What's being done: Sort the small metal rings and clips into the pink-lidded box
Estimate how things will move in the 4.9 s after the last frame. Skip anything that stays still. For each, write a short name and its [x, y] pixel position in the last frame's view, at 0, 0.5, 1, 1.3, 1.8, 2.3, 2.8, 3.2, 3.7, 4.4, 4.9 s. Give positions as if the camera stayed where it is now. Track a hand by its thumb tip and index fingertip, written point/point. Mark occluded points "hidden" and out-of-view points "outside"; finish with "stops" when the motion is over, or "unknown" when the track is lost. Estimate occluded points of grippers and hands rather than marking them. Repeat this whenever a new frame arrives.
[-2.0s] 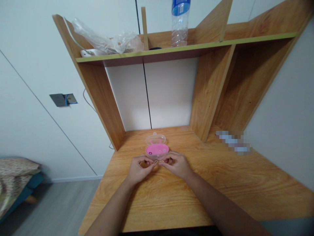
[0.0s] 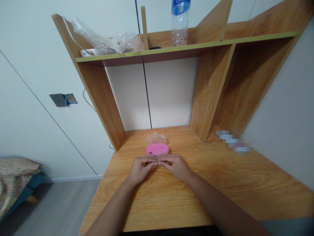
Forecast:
pink oval box with clear hinged lid: [158, 150] [158, 150] [158, 152] [163, 157] [163, 159] [161, 155] [159, 154] stops
small silver metal ring: [158, 163] [163, 153] [163, 151] [162, 152] [160, 154] [156, 152] [155, 151] hidden hidden hidden hidden
left hand: [157, 162]/[159, 161] [152, 157]/[149, 149] [155, 160]/[145, 143] [161, 166]/[151, 145] [162, 169]/[154, 147] [157, 163]/[149, 145] [154, 162]/[145, 144] [155, 162]/[146, 143] [155, 162]/[152, 148] stops
right hand: [160, 163]/[157, 161] [164, 155]/[162, 154] [165, 152]/[164, 151] [164, 153]/[163, 152] [163, 157]/[162, 155] [164, 153]/[170, 139] [161, 161]/[170, 138] [162, 161]/[170, 137] [163, 161]/[160, 149] [163, 161]/[160, 149] [160, 164]/[159, 150]

